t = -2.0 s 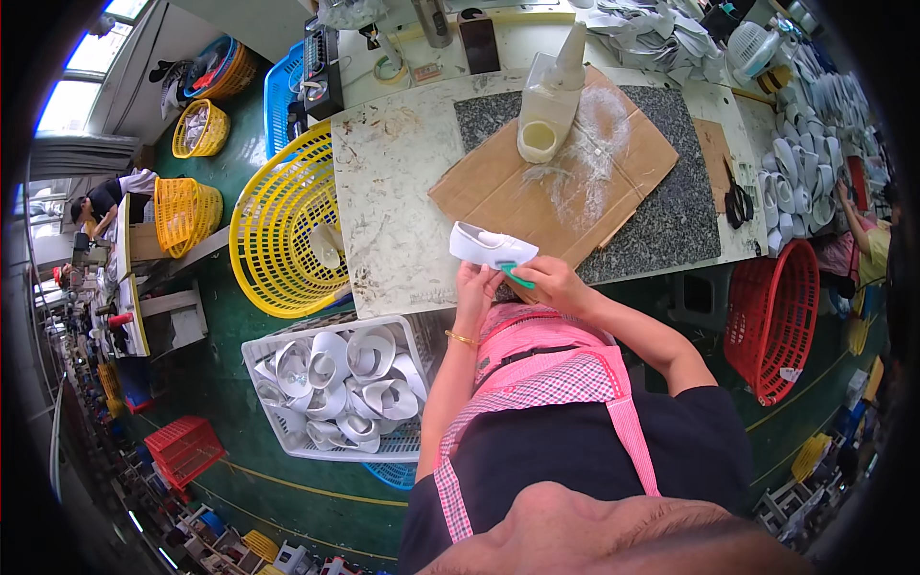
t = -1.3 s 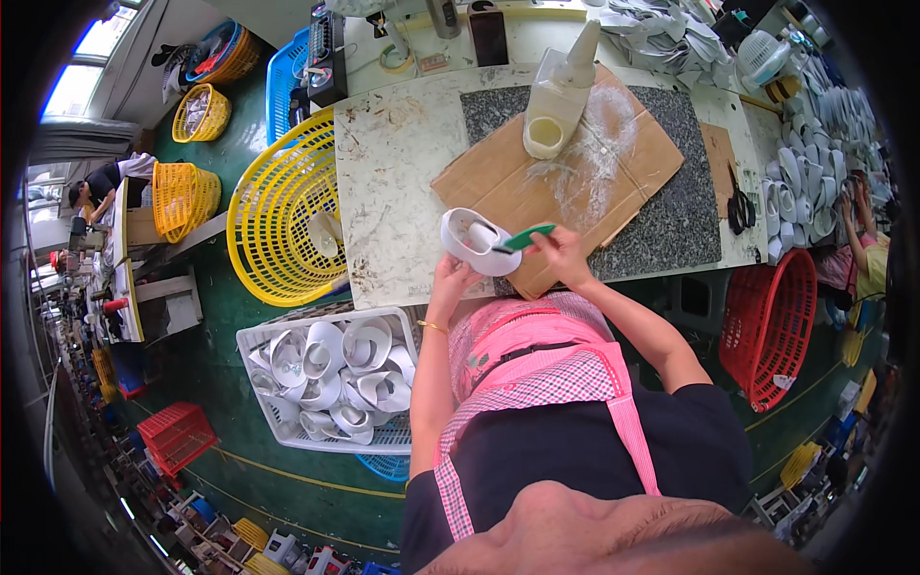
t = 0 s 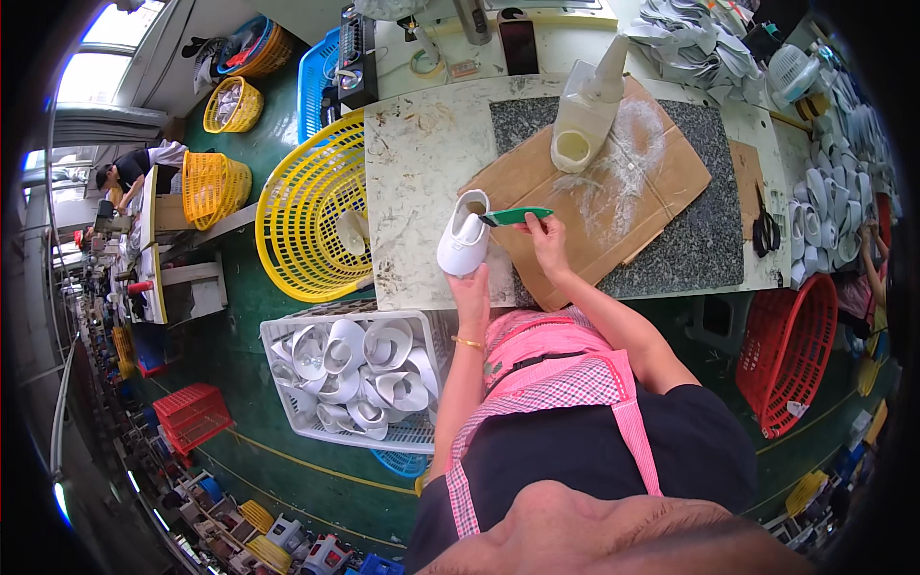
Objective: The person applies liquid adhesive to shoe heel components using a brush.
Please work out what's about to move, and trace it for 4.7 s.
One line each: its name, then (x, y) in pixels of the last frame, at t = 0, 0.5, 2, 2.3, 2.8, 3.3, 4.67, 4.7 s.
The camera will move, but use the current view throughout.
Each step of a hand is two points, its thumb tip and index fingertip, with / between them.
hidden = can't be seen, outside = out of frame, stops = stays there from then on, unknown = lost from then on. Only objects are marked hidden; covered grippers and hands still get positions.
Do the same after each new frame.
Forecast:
green glue brush: (515, 216) (507, 233) (514, 221) (601, 152) (598, 139) (585, 149) (545, 228) (547, 227)
white shoe upper: (464, 234) (469, 242) (489, 239) (503, 240) (524, 237) (528, 229) (533, 255) (533, 255)
left hand: (486, 266)/(462, 246) (471, 269)/(465, 251) (492, 271)/(489, 249) (477, 273)/(496, 251) (502, 246)/(508, 242) (520, 226)/(526, 224) (526, 283)/(534, 273) (524, 286)/(533, 274)
right hand: (529, 213)/(522, 214) (514, 235)/(510, 231) (530, 209)/(527, 214) (609, 156)/(608, 152) (608, 144)/(602, 138) (593, 150)/(588, 142) (555, 226)/(552, 224) (557, 225)/(556, 223)

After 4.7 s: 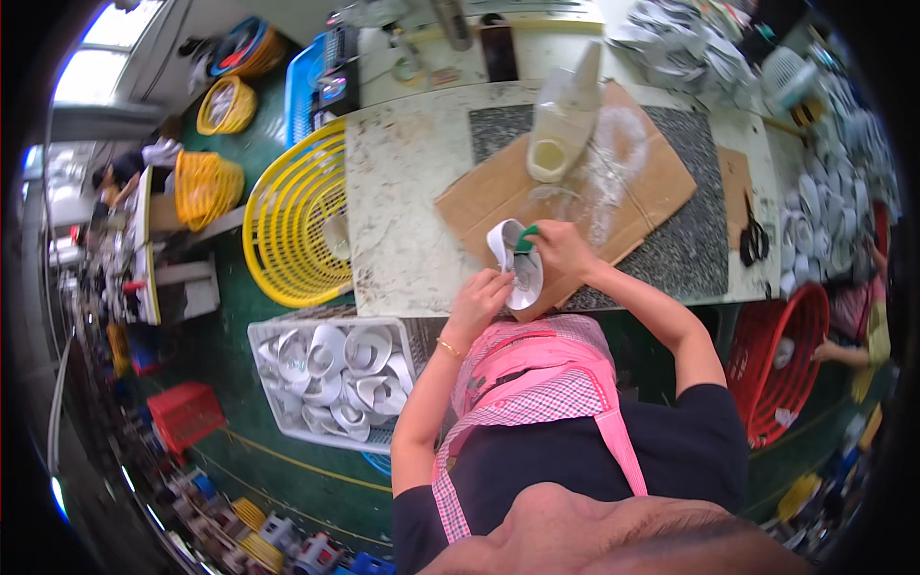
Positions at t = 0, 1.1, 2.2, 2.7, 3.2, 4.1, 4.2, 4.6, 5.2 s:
green glue brush: (526, 239) (592, 179) (506, 276) (516, 279) (501, 259) (516, 268) (517, 290) (516, 263) (531, 264)
white shoe upper: (516, 263) (317, 234) stops
white shoe upper: hidden (373, 342) (469, 271) (475, 270) (463, 248) (504, 273) (505, 273) (496, 269) (487, 255)
left hand: (501, 297)/(509, 286) (378, 362)/(380, 354) (467, 278)/(467, 265) (458, 262)/(468, 260) (486, 282)/(458, 240) (479, 267)/(486, 257) (480, 267)/(488, 259) (488, 277)/(483, 258) (479, 276)/(485, 267)
right hand: (536, 237)/(535, 235) (603, 176)/(597, 184) (518, 275)/(508, 271) (533, 285)/(518, 279) (522, 248)/(518, 248) (537, 284)/(524, 273) (538, 294)/(523, 287) (530, 268)/(521, 259) (540, 259)/(539, 262)

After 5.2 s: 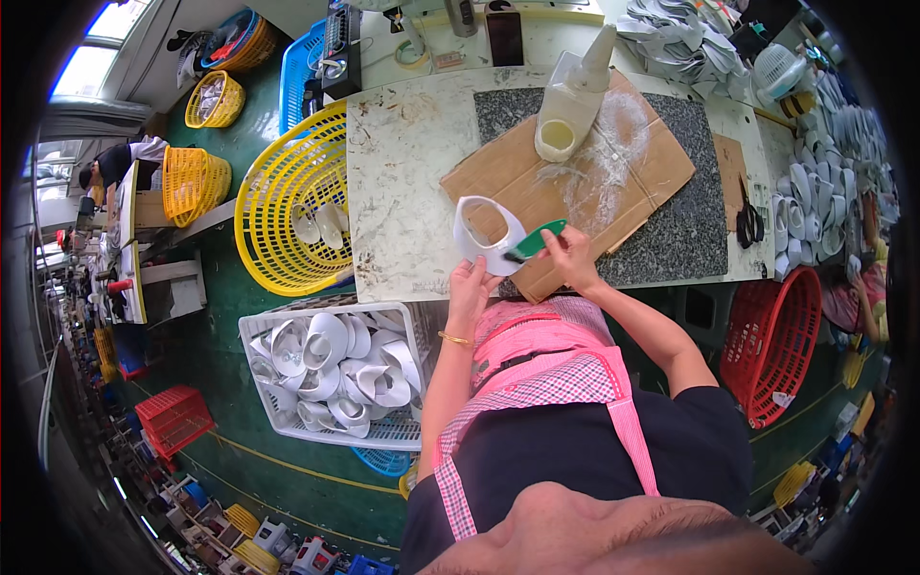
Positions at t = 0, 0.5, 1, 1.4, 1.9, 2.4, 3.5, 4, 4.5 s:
green glue brush: (536, 241) (540, 218) (527, 221) (575, 151) (509, 194) (504, 194) (517, 235) (505, 214) (522, 227)
white shoe upper: (489, 236) (494, 241) (485, 245) (476, 240) (481, 217) (485, 209) (498, 221) (498, 222) (505, 219)
left hand: (481, 257)/(486, 249) (478, 257)/(482, 247) (471, 259)/(472, 249) (449, 245)/(452, 240) (463, 211)/(458, 208) (469, 201)/(465, 195) (486, 251)/(472, 253) (486, 247)/(478, 251) (498, 247)/(492, 249)
right hand: (545, 235)/(544, 239) (548, 228)/(542, 224) (542, 225)/(535, 217) (583, 160)/(578, 154) (525, 189)/(522, 186) (523, 202)/(511, 194) (533, 239)/(528, 230) (517, 220)/(509, 213) (534, 228)/(527, 220)

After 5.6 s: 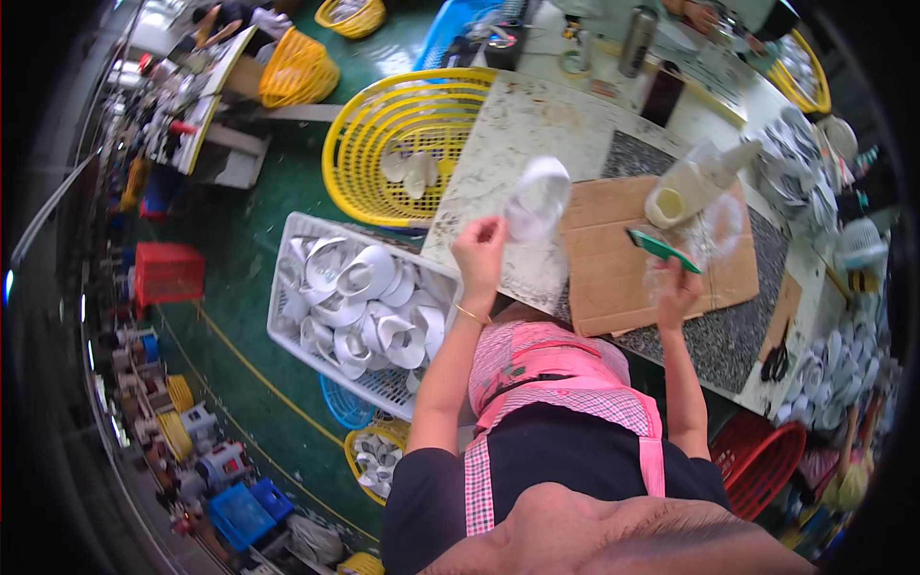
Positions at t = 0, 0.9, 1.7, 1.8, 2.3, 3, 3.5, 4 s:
green glue brush: (661, 250) (677, 212) (590, 239) (589, 232) (584, 243) (643, 240) (668, 233) (610, 285)
white shoe upper: hidden (350, 258) (561, 261) (567, 262) (565, 261) (569, 269) (579, 259) (572, 253)
left hand: (502, 221)/(497, 219) (367, 276)/(361, 274) (541, 259)/(534, 250) (547, 260)/(543, 251) (553, 262)/(547, 248) (550, 271)/(545, 255) (565, 266)/(567, 248) (562, 254)/(567, 241)
right hand: (671, 256)/(666, 252) (686, 225)/(686, 218) (601, 240)/(599, 236) (599, 236)/(596, 232) (589, 244)/(588, 239) (652, 238)/(649, 245) (676, 231)/(669, 239) (622, 280)/(617, 273)

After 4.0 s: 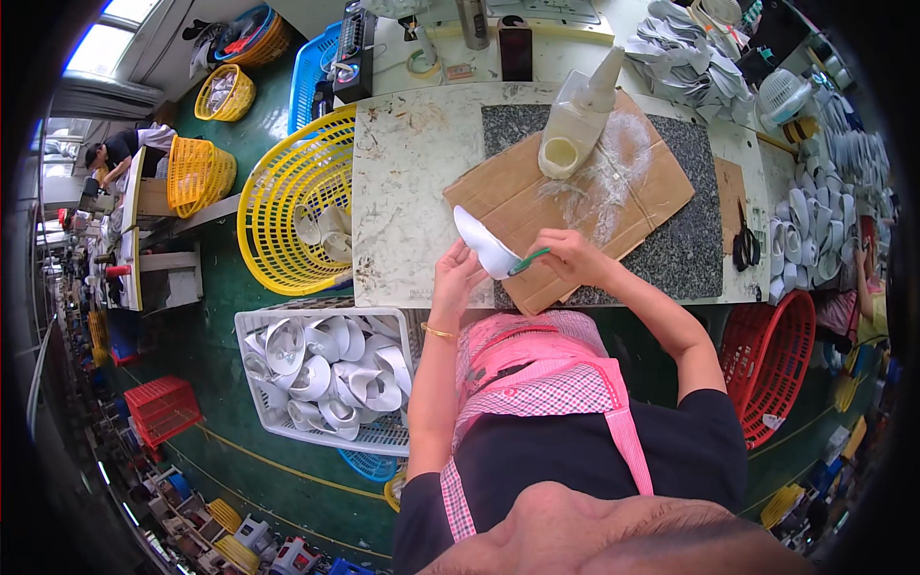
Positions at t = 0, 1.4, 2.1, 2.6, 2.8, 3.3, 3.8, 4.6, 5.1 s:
green glue brush: (529, 260) (521, 220) (543, 241) (528, 257) (525, 240) (515, 257) (528, 260) (543, 250) (586, 160)
white shoe upper: (486, 244) (471, 239) (502, 261) (509, 262) (508, 258) (488, 251) (485, 268) (485, 262) (487, 232)
left hand: (476, 250)/(477, 235) (498, 261)/(475, 225) (491, 265)/(488, 240) (482, 265)/(489, 253) (500, 279)/(488, 251) (493, 270)/(477, 246) (476, 285)/(471, 276) (478, 273)/(476, 270) (467, 239)/(470, 232)
right hand: (539, 251)/(530, 246) (532, 231)/(524, 223) (555, 243)/(540, 236) (539, 260)/(534, 256) (534, 242)/(528, 237) (529, 263)/(519, 255) (534, 252)/(534, 258) (551, 253)/(548, 246) (595, 157)/(595, 165)

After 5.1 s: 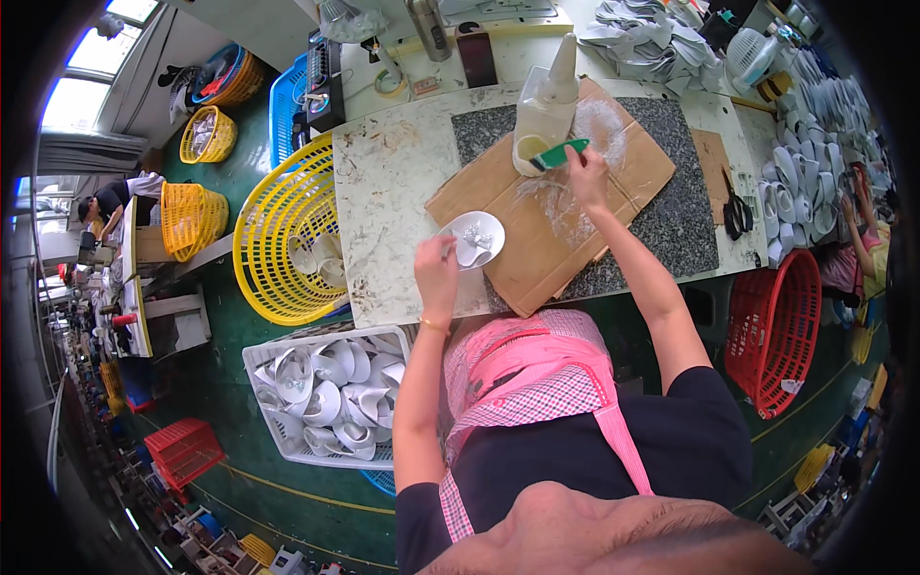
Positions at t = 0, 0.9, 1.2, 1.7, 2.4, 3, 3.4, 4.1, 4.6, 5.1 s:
green glue brush: (559, 154) (558, 179) (492, 248) (498, 267) (489, 258) (472, 275) (495, 246) (556, 215) (575, 207) (544, 153)
white shoe upper: (471, 240) (464, 250) (474, 259) (491, 237) (474, 254) (457, 260) (430, 262) (289, 235) hidden hidden
white shoe upper: hidden hidden hidden hidden hidden hidden hidden hidden (286, 357) (460, 273)
left hand: (452, 250)/(454, 242) (457, 223)/(455, 215) (463, 230)/(461, 220) (481, 226)/(471, 210) (464, 281)/(453, 282) (458, 289)/(453, 283) (432, 290)/(429, 290) (315, 316)/(300, 313) (296, 378)/(286, 370) (427, 280)/(430, 254)
right hand: (567, 149)/(569, 157) (566, 173)/(562, 184) (503, 245)/(495, 241) (510, 276)/(498, 264) (506, 262)/(497, 251) (492, 274)/(481, 267) (507, 246)/(501, 241) (568, 215)/(563, 215) (583, 204)/(580, 208) (555, 155)/(553, 153)

